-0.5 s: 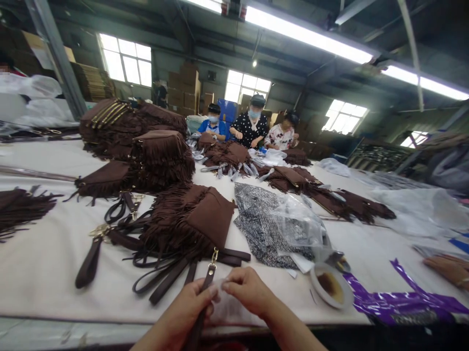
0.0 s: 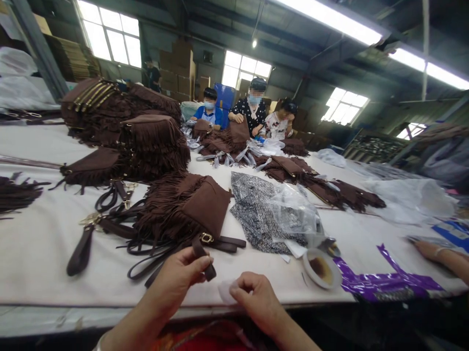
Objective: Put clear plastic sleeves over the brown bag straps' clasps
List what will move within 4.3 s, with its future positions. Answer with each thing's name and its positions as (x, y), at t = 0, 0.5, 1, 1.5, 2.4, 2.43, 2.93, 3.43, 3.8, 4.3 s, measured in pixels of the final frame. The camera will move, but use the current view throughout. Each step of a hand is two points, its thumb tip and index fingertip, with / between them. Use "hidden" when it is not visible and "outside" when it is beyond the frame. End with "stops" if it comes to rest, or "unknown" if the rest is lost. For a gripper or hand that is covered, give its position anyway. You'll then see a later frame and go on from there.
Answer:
long clear plastic sleeve: (229, 294) (226, 305) (223, 307) (223, 311) (229, 322) (230, 321) (235, 295) (225, 291) (230, 286) (220, 281)
left hand: (212, 262)/(210, 261) (219, 264)/(217, 265) (220, 268)/(219, 268) (221, 268)/(219, 268) (211, 240)/(214, 247) (212, 238)/(214, 245) (220, 249)/(222, 250) (221, 238)/(212, 248) (221, 241)/(212, 250) (212, 242)/(213, 251)
right hand: (234, 290)/(235, 298) (227, 293)/(223, 300) (225, 295)/(222, 303) (223, 291)/(227, 309) (226, 300)/(229, 316) (226, 301)/(230, 317) (225, 250)/(224, 268) (224, 256)/(226, 274) (224, 248)/(223, 266) (217, 247)/(217, 260)

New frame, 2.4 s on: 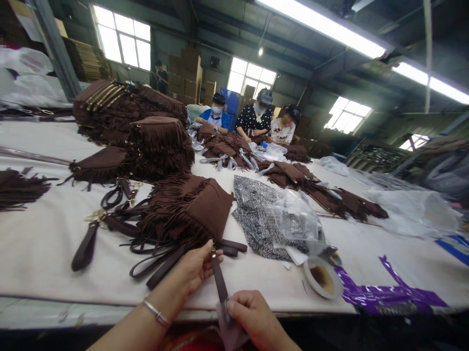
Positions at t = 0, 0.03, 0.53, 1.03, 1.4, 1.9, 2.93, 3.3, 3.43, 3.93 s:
long clear plastic sleeve: (230, 326) (230, 325) (236, 299) (227, 295) (231, 289) (221, 283) (204, 285) (211, 274) (208, 277) (197, 307)
left hand: (214, 242)/(216, 250) (214, 241)/(216, 248) (223, 251)/(224, 252) (224, 241)/(215, 250) (224, 244)/(215, 253) (215, 244)/(215, 253) (220, 250)/(219, 264) (223, 266)/(220, 276) (220, 274)/(215, 284) (224, 268)/(217, 280)
right hand: (227, 303)/(230, 320) (228, 304)/(231, 321) (228, 253)/(226, 271) (226, 258)/(227, 277) (227, 251)/(225, 269) (220, 250)/(219, 262) (216, 238)/(215, 240) (217, 236)/(217, 243) (218, 233)/(220, 240) (228, 230)/(225, 246)

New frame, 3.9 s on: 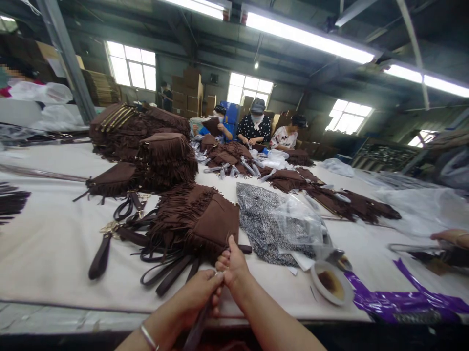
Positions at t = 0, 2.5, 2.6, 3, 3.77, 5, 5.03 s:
long clear plastic sleeve: (204, 312) hidden (215, 273) (215, 284) (210, 289) (202, 314) (202, 314)

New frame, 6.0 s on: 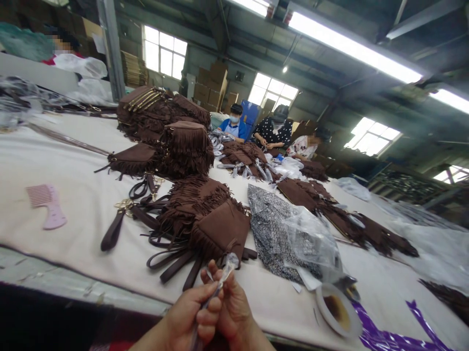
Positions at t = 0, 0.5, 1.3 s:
long clear plastic sleeve: (210, 297) (214, 287) (214, 288)
left hand: (220, 282)/(220, 294) (220, 291)/(218, 303) (218, 287)/(211, 306)

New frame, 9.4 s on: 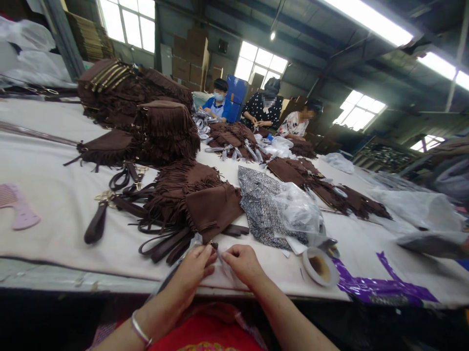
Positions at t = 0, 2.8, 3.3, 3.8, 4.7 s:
brown fringed bag with wrist strap: (211, 209) (195, 209) (192, 202) (209, 217) (213, 216)
long clear plastic sleeve: (172, 273) hidden hidden (164, 282) (164, 291)
small clear plastic sleeve: (224, 263) hidden hidden hidden (210, 263)
left hand: (214, 244)/(216, 249) (17, 208)/(24, 212) outside (189, 246)/(191, 247) (204, 274)/(212, 269)

